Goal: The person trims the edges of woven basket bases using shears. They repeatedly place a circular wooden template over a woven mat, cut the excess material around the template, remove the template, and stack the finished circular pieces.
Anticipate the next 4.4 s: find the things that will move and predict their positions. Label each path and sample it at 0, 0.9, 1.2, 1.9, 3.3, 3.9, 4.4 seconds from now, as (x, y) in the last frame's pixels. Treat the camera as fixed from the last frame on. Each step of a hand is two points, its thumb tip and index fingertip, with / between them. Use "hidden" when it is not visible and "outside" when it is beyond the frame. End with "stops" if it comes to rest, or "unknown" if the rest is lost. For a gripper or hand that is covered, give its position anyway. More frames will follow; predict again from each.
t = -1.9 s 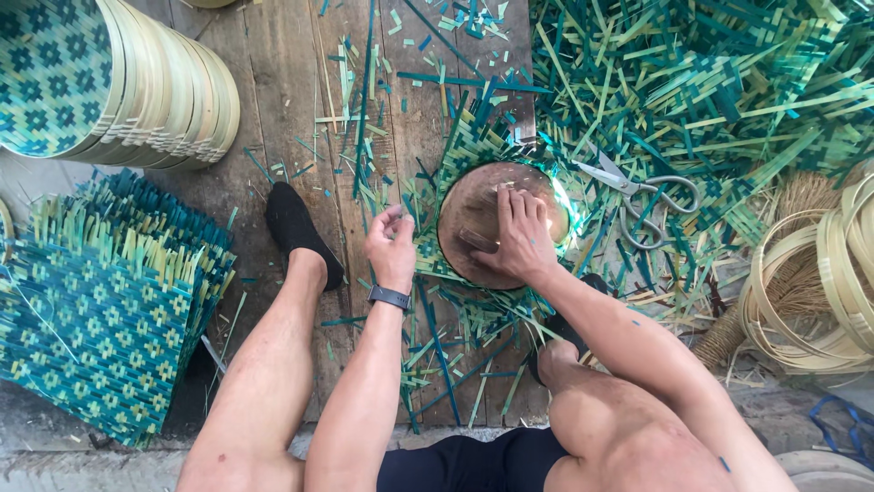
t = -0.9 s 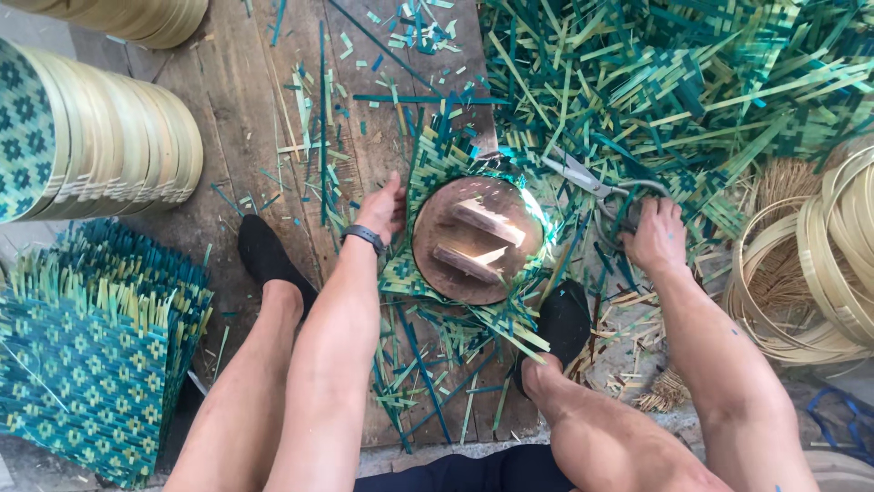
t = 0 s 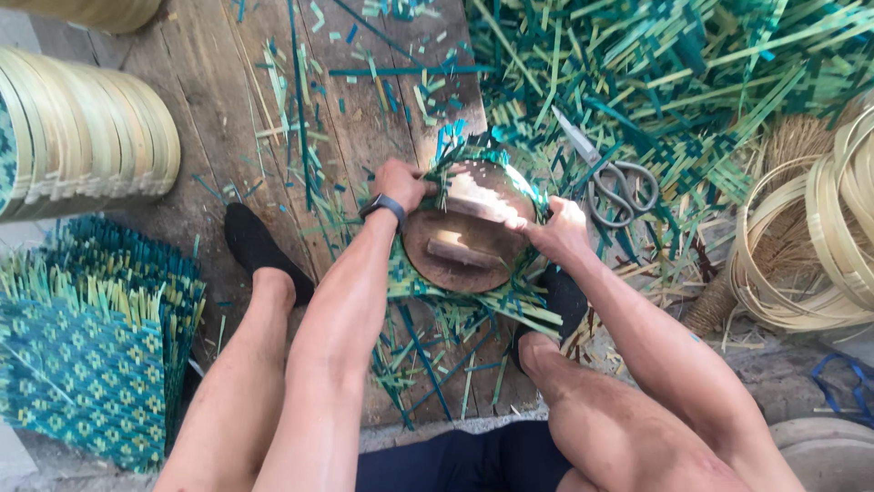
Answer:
round wooden template with handles: (468, 228) (458, 229) (444, 215) (451, 211) (466, 223) (461, 226) (460, 230)
metal shears: (601, 167) (594, 222) (547, 227) (562, 203) (579, 186) (553, 195) (533, 188)
woven teal basket base with bamboo rim: (468, 232) (456, 233) (443, 218) (448, 212) (464, 224) (461, 228) (458, 232)
bunch of teal woven trimmings: hidden hidden hidden hidden (530, 161) (571, 187) (565, 201)
left hand: (432, 189)/(422, 176) (483, 213)/(433, 196) (493, 217)/(441, 186) (494, 230)/(453, 183) (470, 267)/(495, 222) (468, 251)/(476, 201) (460, 256)/(485, 209)
right hand: (507, 225)/(546, 219) (599, 262)/(612, 242) (547, 256)/(576, 230) (563, 212)/(591, 202) (582, 201)/(595, 179) (566, 187)/(577, 172) (559, 184)/(567, 175)

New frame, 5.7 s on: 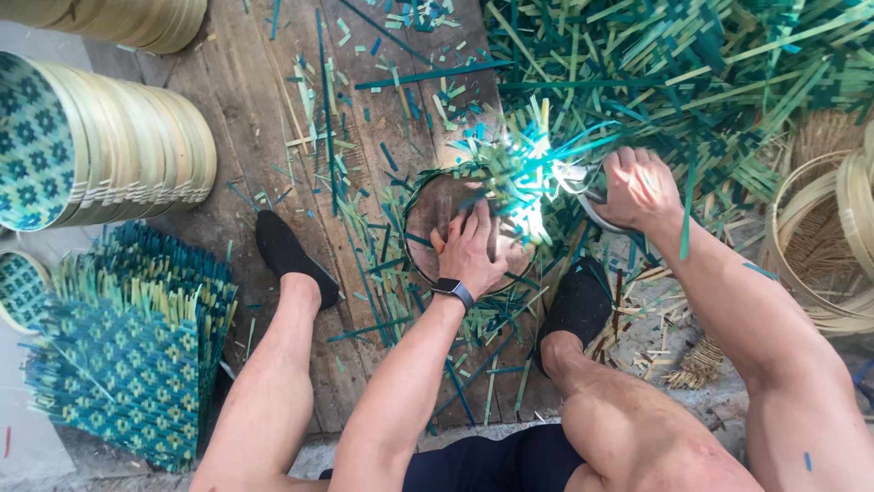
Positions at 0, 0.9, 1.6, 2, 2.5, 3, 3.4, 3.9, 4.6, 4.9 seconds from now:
round wooden template with handles: (468, 235) (474, 237) (471, 238) (469, 240) (472, 240) (481, 239) (488, 246) (485, 249) (484, 213) (486, 212)
metal shears: (576, 179) (546, 195) (571, 192) (556, 190) (570, 167) (650, 136) (650, 151) stops
woven teal basket base with bamboo rim: (468, 235) (475, 237) (472, 238) (470, 240) (473, 240) (480, 242) (487, 249) (485, 251) (484, 215) (486, 216)
bunch of teal woven trimmings: (527, 171) (539, 176) (550, 176) (541, 176) (539, 155) hidden hidden hidden hidden hidden
left hand: (501, 254)/(481, 204) (488, 272)/(498, 214) (491, 274)/(495, 233) (508, 270)/(459, 206) (506, 277)/(466, 206) (471, 187)/(462, 167) (486, 189)/(481, 178) (426, 230)/(422, 224) (475, 278)/(471, 278) (465, 272)/(454, 265)
right hand: (587, 200)/(617, 173) (558, 200)/(570, 169) (585, 204)/(600, 185) (583, 200)/(582, 179) (588, 172)/(595, 161) (627, 181)/(686, 145) (539, 222)/(546, 220) (543, 254)/(546, 248) (543, 239)/(549, 236) (542, 236)/(560, 220)

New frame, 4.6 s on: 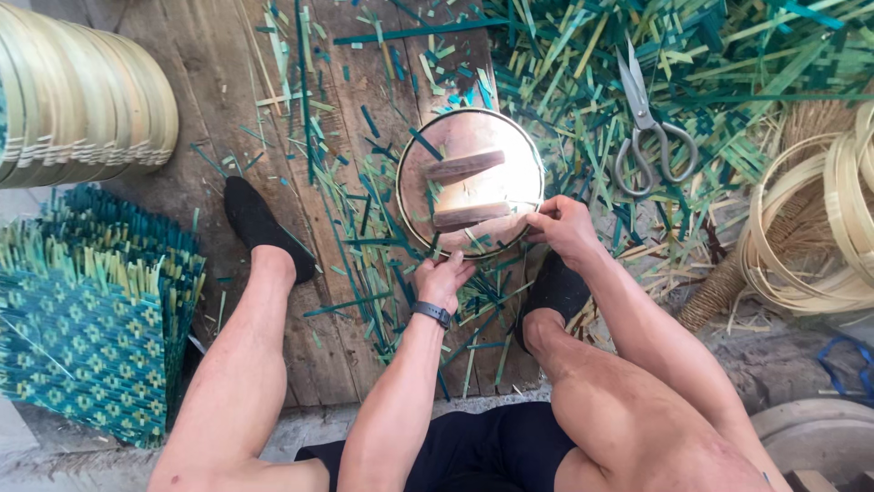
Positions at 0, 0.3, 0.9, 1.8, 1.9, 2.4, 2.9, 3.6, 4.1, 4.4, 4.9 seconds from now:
round wooden template with handles: (470, 183) (472, 183) (480, 202) (527, 195) (509, 199) (457, 181) (461, 177) (461, 177) hidden hidden hidden
woven teal basket base with bamboo rim: (470, 186) (472, 187) (476, 146) outside stops
square woven teal mat: (82, 342) (82, 342) (82, 342) (82, 342) (82, 342) (82, 342) (94, 322) (6, 311) (440, 171) (464, 175) (468, 175)
left hand: (457, 251)/(453, 251) (448, 244)/(436, 237) (468, 196)/(434, 155) (412, 149)/(415, 145) (458, 188)/(462, 194) (251, 237)/(209, 198) (183, 358)/(143, 345) outside/(24, 391) (373, 317)/(380, 271) (413, 235)/(388, 211) (395, 199)/(369, 191)
right hand: (529, 213)/(535, 210) (529, 210)/(549, 194) (447, 223)/(493, 144) (540, 234)/(575, 155) (534, 225)/(547, 154) (514, 211)/(512, 204) (535, 225)/(533, 221) (532, 225)/(529, 220) (586, 160)/(561, 169) (546, 185)/(543, 181) (675, 165)/(681, 153)

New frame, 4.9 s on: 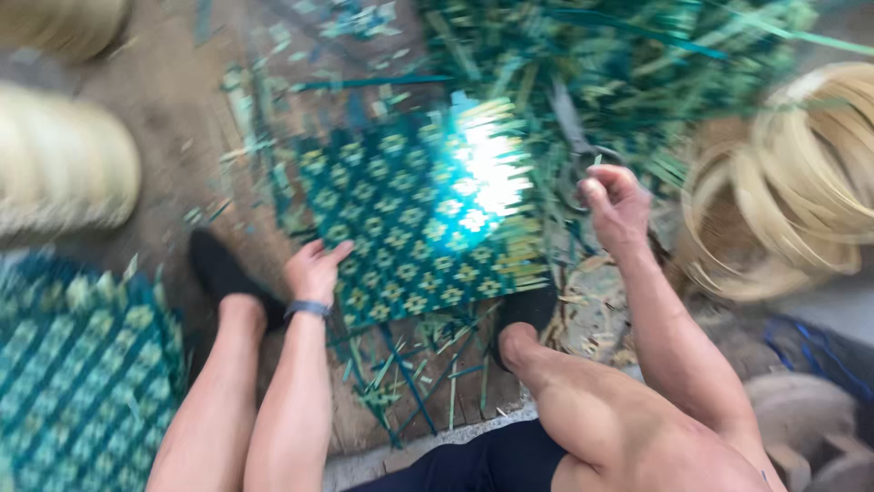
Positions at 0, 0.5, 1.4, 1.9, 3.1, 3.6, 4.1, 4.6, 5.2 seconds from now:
thin bamboo hoop: hidden outside (760, 77) (461, 260) (406, 238) (401, 232) (406, 234) (406, 238) (400, 231)
left hand: (348, 247)/(322, 243) (341, 231)/(296, 224) (439, 197)/(441, 174) (331, 226)/(357, 238) (341, 253)/(331, 238) (342, 256)/(329, 239) (348, 257)/(337, 242) (345, 247)/(340, 242) (373, 169)/(366, 160)
right hand: (591, 183)/(594, 172) (846, 223)/outside outside (535, 165)/(537, 208) (469, 208)/(468, 192) (460, 199)/(464, 193) (467, 205)/(473, 203) (466, 209)/(472, 202) (395, 298)/(372, 255)

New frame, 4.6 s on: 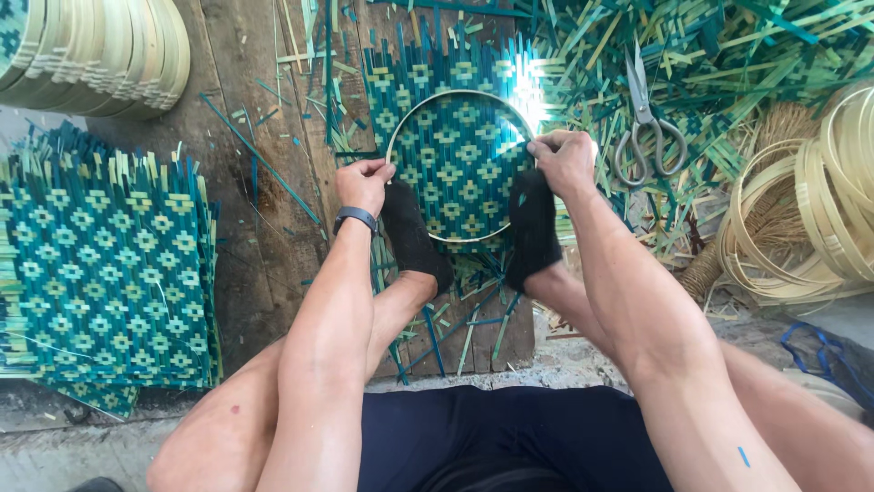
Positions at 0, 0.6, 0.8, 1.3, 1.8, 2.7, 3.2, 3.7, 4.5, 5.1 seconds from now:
square woven teal mat: (460, 148) (469, 144) (470, 145) (468, 134) (464, 162) (463, 167) (454, 173) (460, 165) (468, 139) (454, 152)
thin bamboo hoop: (462, 165) (465, 150) (464, 147) (468, 142) (463, 149) (468, 147) (455, 159) (457, 165) (468, 139) (458, 151)
left hand: (392, 167)/(386, 161) (449, 79)/(443, 68) (451, 74)/(447, 72) (447, 73)/(443, 65) (445, 84)/(439, 92) (438, 73)/(415, 61) (392, 141)/(388, 157) (387, 146)/(386, 171) (374, 161)/(363, 156) (386, 127)/(399, 132)
right hand: (531, 145)/(537, 140) (439, 224)/(428, 173) (432, 227)/(427, 178) (442, 221)/(435, 182) (472, 84)/(471, 81) (440, 59)/(445, 73) (404, 100)/(441, 101) (422, 150)/(433, 87) (640, 162)/(650, 131) (509, 140)/(534, 129)

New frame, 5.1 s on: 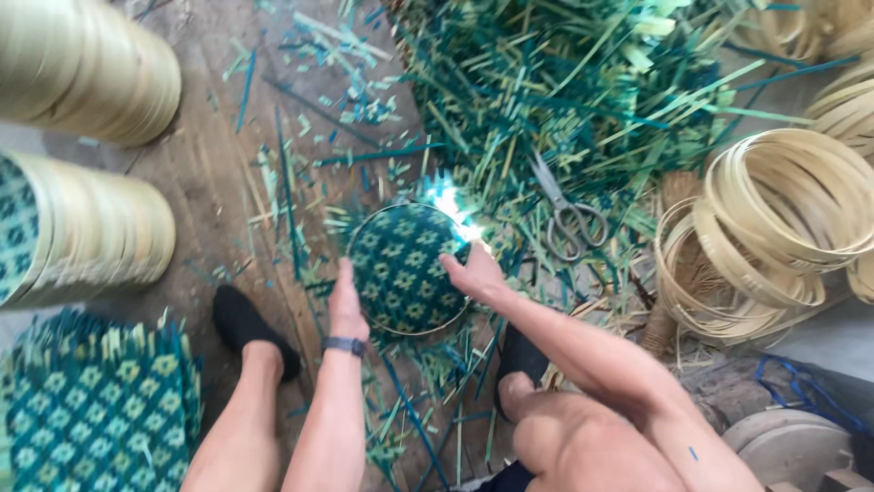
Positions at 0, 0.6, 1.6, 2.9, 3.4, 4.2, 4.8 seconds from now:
metal shears: (563, 206) (563, 206) (563, 206) (519, 256) (520, 233) (519, 224) (502, 226)
square woven teal mat: (408, 268) (424, 272) (437, 273) (433, 267) (432, 265) (429, 271) (431, 278)
thin bamboo hoop: (408, 268) (420, 267) (432, 265) (430, 259) (430, 258) (432, 264) (434, 271)
left hand: (344, 262)/(359, 260) (345, 291)/(342, 288) (406, 267)/(368, 256) (450, 264)/(392, 244) (449, 267)/(397, 235) (454, 290)/(424, 234) (440, 308)/(440, 240)
right hand: (447, 252)/(470, 236) (494, 225)/(511, 193) (411, 274)/(423, 217) (516, 274)/(540, 266) (522, 246)/(545, 231) (528, 227)/(534, 215) (519, 231)/(524, 213)

